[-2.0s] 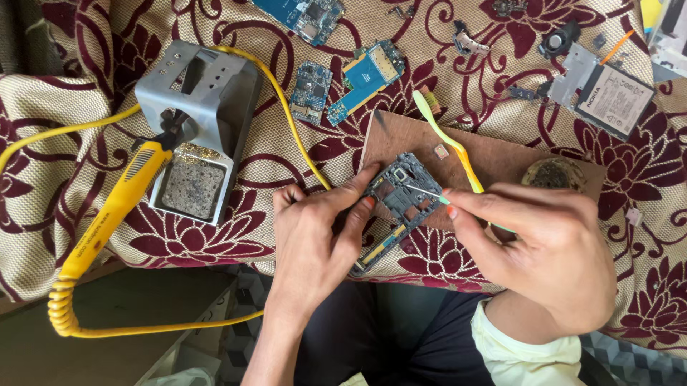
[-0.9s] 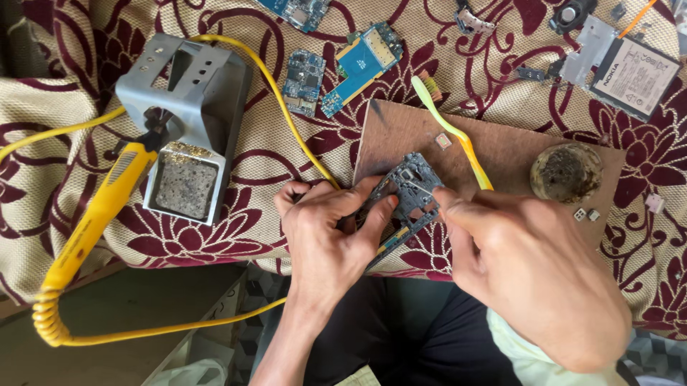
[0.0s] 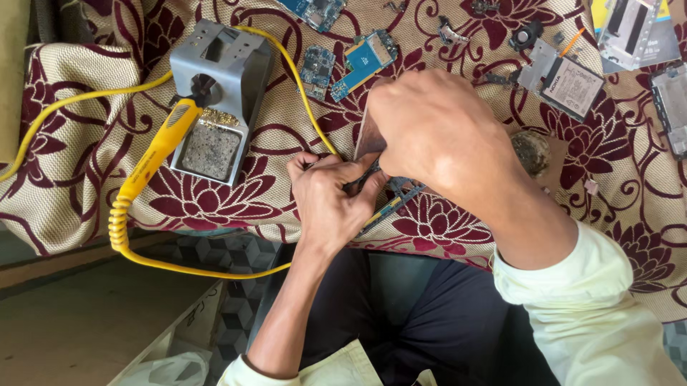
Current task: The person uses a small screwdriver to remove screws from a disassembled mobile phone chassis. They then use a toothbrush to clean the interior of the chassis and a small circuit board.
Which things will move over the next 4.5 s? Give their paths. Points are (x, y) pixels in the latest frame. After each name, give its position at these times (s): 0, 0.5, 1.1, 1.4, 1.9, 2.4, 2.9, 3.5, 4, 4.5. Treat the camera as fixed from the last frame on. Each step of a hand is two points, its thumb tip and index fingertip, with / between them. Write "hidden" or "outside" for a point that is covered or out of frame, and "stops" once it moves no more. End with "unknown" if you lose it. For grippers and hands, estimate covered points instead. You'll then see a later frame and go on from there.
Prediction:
small green and white screwdriver: (446, 170) (467, 170) (540, 177) (505, 167) (509, 159) (529, 147) (540, 163) (536, 174) (511, 179) (494, 170)
dark grey phone chassis: (382, 193) (387, 173) (380, 150) (373, 160) (378, 157) (397, 161) (389, 165) (382, 156) stops
left hand: (387, 177)/(375, 157) (390, 166)/(370, 163) (388, 195)/(397, 147) (396, 195)/(389, 152) (387, 186)/(394, 153) (388, 147)/(378, 145) (382, 154)/(380, 148) (387, 184)/(402, 166) (387, 187)/(404, 166) (387, 178)/(401, 160)
right hand: (390, 155)/(392, 125) (443, 170)/(452, 154) (525, 163)/(530, 142) (484, 142)/(536, 84) (472, 126)/(517, 128) (518, 121)/(562, 65) (534, 154)/(546, 130) (508, 147)/(496, 143) (480, 154)/(473, 158) (466, 153)/(499, 145)

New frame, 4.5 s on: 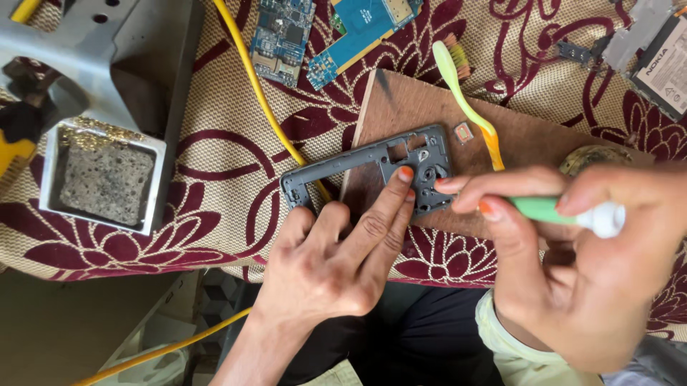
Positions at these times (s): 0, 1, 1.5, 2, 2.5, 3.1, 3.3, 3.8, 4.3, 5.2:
small green and white screwdriver: (537, 209) (544, 291) outside (580, 96) (500, 33) stops
dark grey phone chassis: (368, 179) (405, 166) (465, 320) (361, 205) (362, 215) (359, 216) (361, 217) (379, 198) (387, 178) (395, 167)
yellow and green toothbrush: (486, 131) (486, 131) (486, 131) (486, 131) (486, 131) (486, 131) (486, 131) (486, 131) (484, 221) (471, 200)
left hand: (379, 215)/(401, 191) (417, 223)/(432, 192) (437, 331)/(472, 318) (350, 177)/(364, 154) (347, 191)/(369, 172) (336, 198)/(366, 175) (343, 194)/(371, 174) (373, 174)/(384, 170) (377, 153)/(377, 134) (375, 154)/(375, 131)
right hand: (505, 204)/(566, 205) (551, 315)/(644, 363) outside (603, 102)/outside (424, 195)/(440, 155) (427, 191)/(427, 164) (430, 187)/(427, 160) (499, 176)/(535, 148) (511, 244)/(511, 197) (457, 166)/(473, 168)

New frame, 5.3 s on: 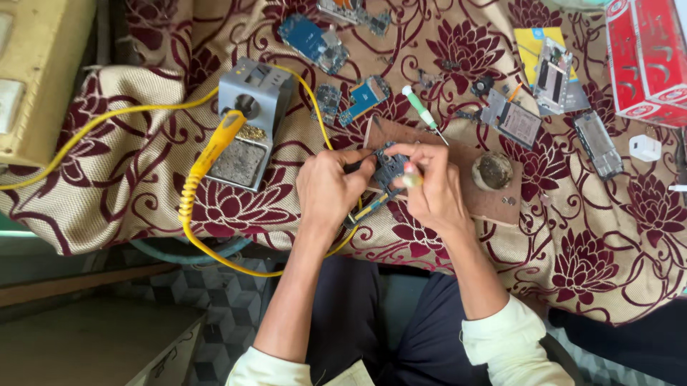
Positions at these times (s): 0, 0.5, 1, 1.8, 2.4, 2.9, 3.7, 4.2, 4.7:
dark grey phone chassis: (378, 180) (378, 173) (380, 158) (377, 159) (380, 178) (365, 143) (456, 50) stops
yellow and green toothbrush: (408, 180) (381, 195) (371, 169) (377, 153) (484, 190) (502, 203) (484, 213) (489, 211) (497, 206)
blue L-shaped circuit board: (363, 99) (363, 99) (363, 99) (363, 99) (363, 99) (363, 99) (383, 81) (379, 61) (396, 126)
left hand: (371, 160)/(368, 152) (374, 159)/(371, 151) (373, 154)/(368, 148) (373, 155)/(368, 147) (372, 155)/(368, 148) (356, 121)/(357, 128) (391, 90)/(376, 60) (395, 78)/(372, 53) (412, 118)/(405, 109)
right hand: (410, 163)/(418, 159) (405, 174)/(401, 162) (392, 179)/(401, 148) (395, 165)/(405, 136) (438, 173)/(457, 179) (478, 181)/(476, 178) (491, 199)/(478, 182) (505, 208)/(484, 181) (498, 202)/(479, 180)

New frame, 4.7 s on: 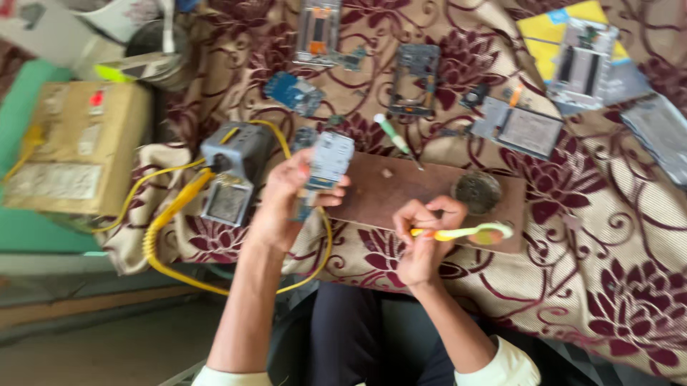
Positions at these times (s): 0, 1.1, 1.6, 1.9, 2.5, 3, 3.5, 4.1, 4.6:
yellow and green toothbrush: (456, 233) (433, 171) (465, 205) (472, 195) (504, 235) (516, 233) (524, 238) (374, 230) (375, 235)
blue L-shaped circuit board: (325, 166) (333, 198) (354, 185) (354, 185) (364, 187) (370, 192) (372, 191) (367, 193) (369, 198)
small green circuit board: hidden (294, 147) (317, 147) (316, 126) (335, 124) stops
left hand: (305, 163)/(330, 151) (329, 217)/(303, 176) (319, 160)/(301, 126) (308, 144)/(285, 110) (345, 208)/(337, 191) (350, 212)/(348, 197) (348, 213)/(349, 195) (355, 222)/(346, 206) (353, 223)/(346, 211)
right hand: (430, 229)/(430, 207) (408, 175)/(401, 169) (427, 198)/(431, 198) (440, 203)/(441, 187) (504, 260)/(510, 234) (537, 266)/(527, 240) (536, 261)/(518, 248) (383, 254)/(375, 232) (386, 269)/(385, 239)

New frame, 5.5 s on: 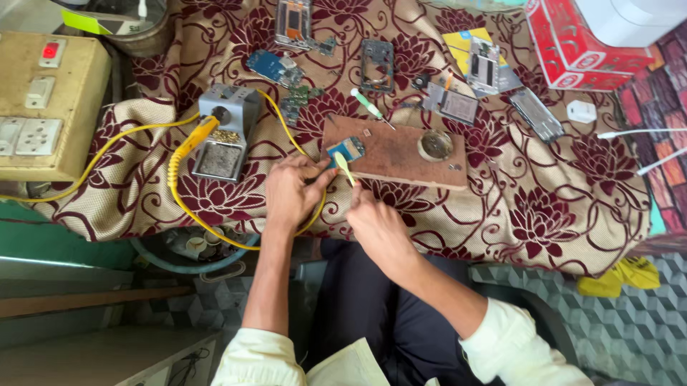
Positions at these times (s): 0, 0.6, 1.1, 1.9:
yellow and green toothbrush: (351, 178) (358, 159) (350, 154) (345, 176)
right hand: (369, 210)/(360, 181) (369, 192)/(369, 190) (365, 186)/(364, 186) (362, 206)/(356, 178)

